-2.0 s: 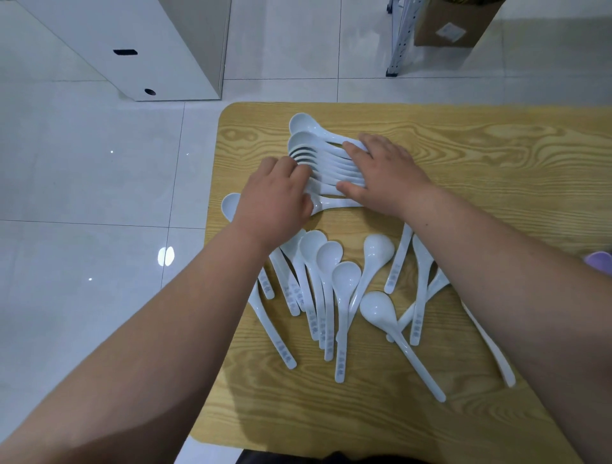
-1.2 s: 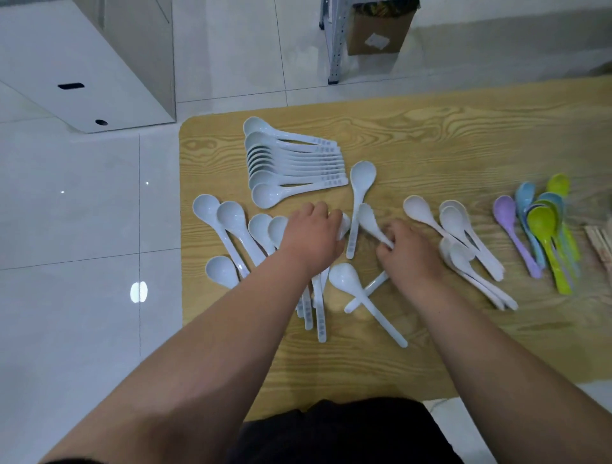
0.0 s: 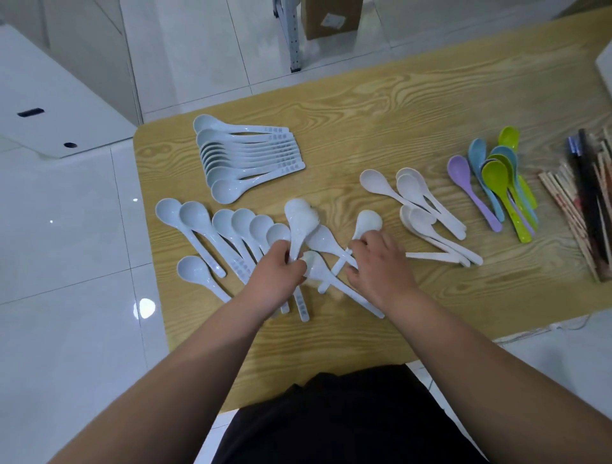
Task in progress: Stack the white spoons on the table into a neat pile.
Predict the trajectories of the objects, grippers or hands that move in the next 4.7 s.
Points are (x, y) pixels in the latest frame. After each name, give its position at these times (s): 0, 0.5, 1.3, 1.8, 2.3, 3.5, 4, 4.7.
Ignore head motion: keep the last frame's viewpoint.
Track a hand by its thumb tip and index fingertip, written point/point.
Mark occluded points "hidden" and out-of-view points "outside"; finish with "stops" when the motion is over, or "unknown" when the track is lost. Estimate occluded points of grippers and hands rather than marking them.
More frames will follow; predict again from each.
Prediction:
white plastic spoon: (297, 239) (276, 289) (251, 346) (276, 387) (356, 344) (250, 257) (242, 186) (237, 193)
white plastic spoon: (338, 251) (355, 256) (337, 258) (283, 341) (337, 301) (263, 248) (254, 184) (253, 193)
white plastic spoon: (348, 253) (358, 253) (346, 236) (294, 306) (326, 275) (272, 239) (265, 182) (266, 191)
left hand: (300, 258)/(298, 262) (283, 290)/(295, 277) (275, 325)/(284, 304) (297, 333)/(308, 313) (346, 301)/(347, 275) (241, 221)/(228, 207) (200, 181)/(195, 175) (224, 201)/(210, 190)
right hand: (356, 272)/(359, 258) (363, 258)/(370, 252) (347, 268)/(348, 271) (304, 339)/(297, 329) (346, 298)/(329, 280) (282, 263)/(280, 266) (289, 182)/(278, 173) (252, 163)/(254, 148)

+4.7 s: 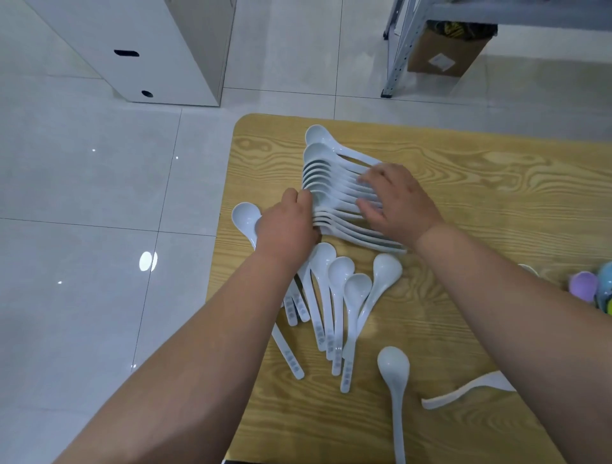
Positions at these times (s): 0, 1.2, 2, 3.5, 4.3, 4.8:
nested stack of white spoons: (344, 184) (341, 195) (342, 192) (345, 197) (344, 191) (354, 194)
left hand: (310, 226)/(299, 209) (319, 222)/(329, 188) (330, 218)/(314, 155) (341, 229)/(324, 161) (329, 193)/(315, 165) (346, 299)/(345, 274)
right hand: (359, 200)/(362, 182) (335, 240)/(357, 169) (340, 230)/(357, 166) (351, 238)/(354, 169) (347, 211)/(351, 162) (380, 369)/(399, 326)

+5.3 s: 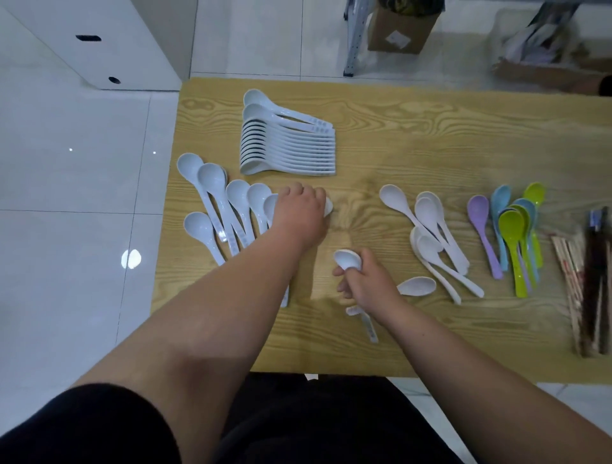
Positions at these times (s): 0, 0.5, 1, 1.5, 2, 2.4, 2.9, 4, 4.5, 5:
white plastic spoon: (357, 287) (330, 268) (286, 262) (312, 271) (368, 303) (376, 311) (314, 298) (298, 86) (276, 110) hidden
white plastic spoon: (316, 225) (263, 243) (260, 259) (285, 273) (356, 295) (366, 307) (310, 297) (305, 85) (282, 109) hidden
white plastic spoon: (287, 248) (287, 248) (279, 258) (304, 263) (366, 309) (372, 309) (316, 289) (297, 89) (277, 115) hidden
left hand: (326, 216)/(313, 194) (262, 227)/(253, 228) (259, 239)/(255, 238) (293, 250)/(297, 224) (333, 255)/(344, 257) (332, 266)/(342, 263) (281, 248)/(287, 245) (255, 167)/(261, 139) (242, 162)/(252, 148) (254, 171)/(258, 152)
right hand: (350, 268)/(341, 257) (324, 245)/(326, 246) (294, 228)/(300, 227) (317, 233)/(318, 225) (337, 274)/(357, 258) (357, 341)/(358, 293) (314, 319)/(308, 315) (305, 103)/(315, 96) (293, 119)/(287, 106) (292, 137)/(293, 120)

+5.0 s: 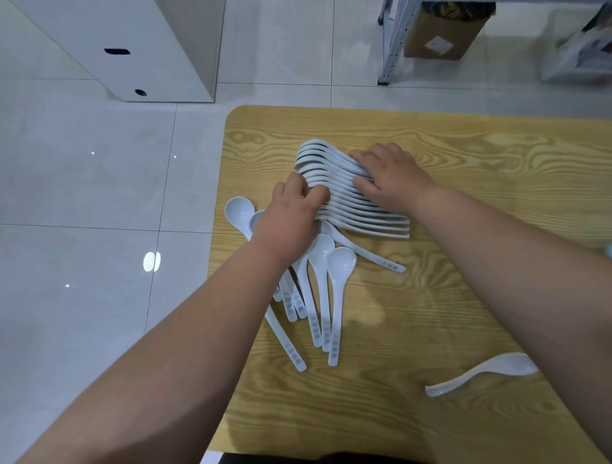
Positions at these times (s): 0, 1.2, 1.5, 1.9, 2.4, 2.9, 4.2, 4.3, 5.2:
white plastic spoon: (338, 295) (338, 295) (338, 295) (338, 295) (352, 315) (428, 366) outside outside (355, 266)
white plastic spoon: (322, 281) (322, 281) (322, 281) (322, 281) (342, 309) (408, 364) outside outside (355, 268)
white plastic spoon: (304, 279) (304, 279) (304, 279) (304, 285) (320, 315) (382, 385) outside outside (353, 272)
left hand: (314, 220)/(320, 197) (323, 197)/(311, 171) (299, 244)/(300, 217) (293, 264)/(290, 241) (301, 263)/(298, 264) (330, 343)/(325, 348) (295, 402)/(274, 418) (280, 405)/(266, 397) (315, 256)/(320, 236)
right hand: (357, 178)/(356, 155) (345, 183)/(354, 144) (346, 190)/(349, 160) (314, 314)/(334, 281) (354, 332)/(351, 293) (423, 380)/(424, 360) outside outside (383, 287)/(374, 260)

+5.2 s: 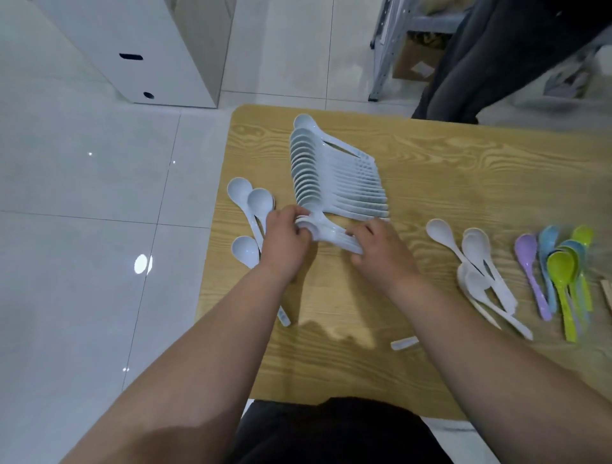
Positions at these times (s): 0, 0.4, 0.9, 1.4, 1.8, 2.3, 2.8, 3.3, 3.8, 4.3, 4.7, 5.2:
nested stack of white spoons: (336, 172) (336, 172) (336, 172) (334, 176) (336, 205) (337, 214) (337, 217) (340, 225) (341, 224) (344, 219) (346, 213) (347, 214)
white plastic spoon: (335, 235) (335, 233) (338, 239) (341, 239) (341, 252) (339, 263) (339, 263) hidden hidden hidden hidden hidden
white plastic spoon: (335, 237) (335, 236) (339, 234) (342, 235) (341, 248) (340, 258) (340, 258) hidden hidden hidden hidden hidden
white plastic spoon: (333, 239) (333, 239) (339, 230) (343, 229) (342, 243) (342, 253) (342, 253) hidden hidden hidden hidden hidden
left hand: (302, 225)/(307, 210) (309, 229)/(305, 202) (310, 240)/(311, 222) (313, 235)/(315, 219) (309, 245)/(311, 231) (306, 247)/(313, 238) (301, 247)/(306, 235) (317, 248)/(324, 233) (330, 261)/(333, 241) (337, 253)/(321, 211) (343, 249)/(325, 209) (337, 252)/(328, 212)
right hand: (357, 255)/(351, 234) (361, 248)/(351, 234) (349, 238)/(351, 220) (349, 145)/(338, 144) (359, 183)/(348, 178) (358, 190)/(331, 159) (347, 185)/(321, 157) (312, 191)/(312, 163) (318, 182)/(311, 170) (332, 186)/(323, 167) (338, 187)/(334, 171) (341, 191)/(343, 172)

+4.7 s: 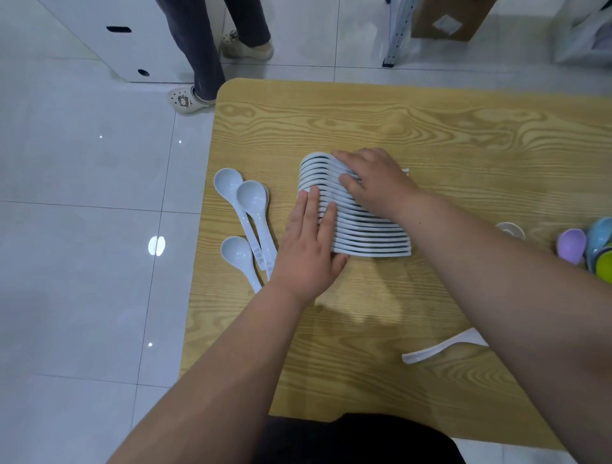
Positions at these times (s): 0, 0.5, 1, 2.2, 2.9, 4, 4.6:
white plastic spoon: (261, 224) (261, 224) (261, 224) (247, 268) (225, 336) (342, 424) (398, 402)
white plastic spoon: (241, 210) (241, 210) (241, 210) (263, 227) (258, 283) (347, 352) (372, 334)
white plastic spoon: (251, 276) (251, 276) (251, 276) (243, 297) (225, 365) (337, 461) (401, 426)
left hand: (347, 249)/(326, 203) (341, 253)/(330, 207) (324, 241)/(317, 208) (223, 258)/(225, 238) (198, 332)/(212, 325) (330, 325)/(339, 318) (363, 300)/(361, 294)
right hand: (341, 176)/(338, 156) (345, 182)/(348, 157) (343, 175)/(352, 146) (272, 277)/(264, 265) (266, 321)/(255, 302) (343, 423)/(361, 404) (400, 431)/(387, 408)

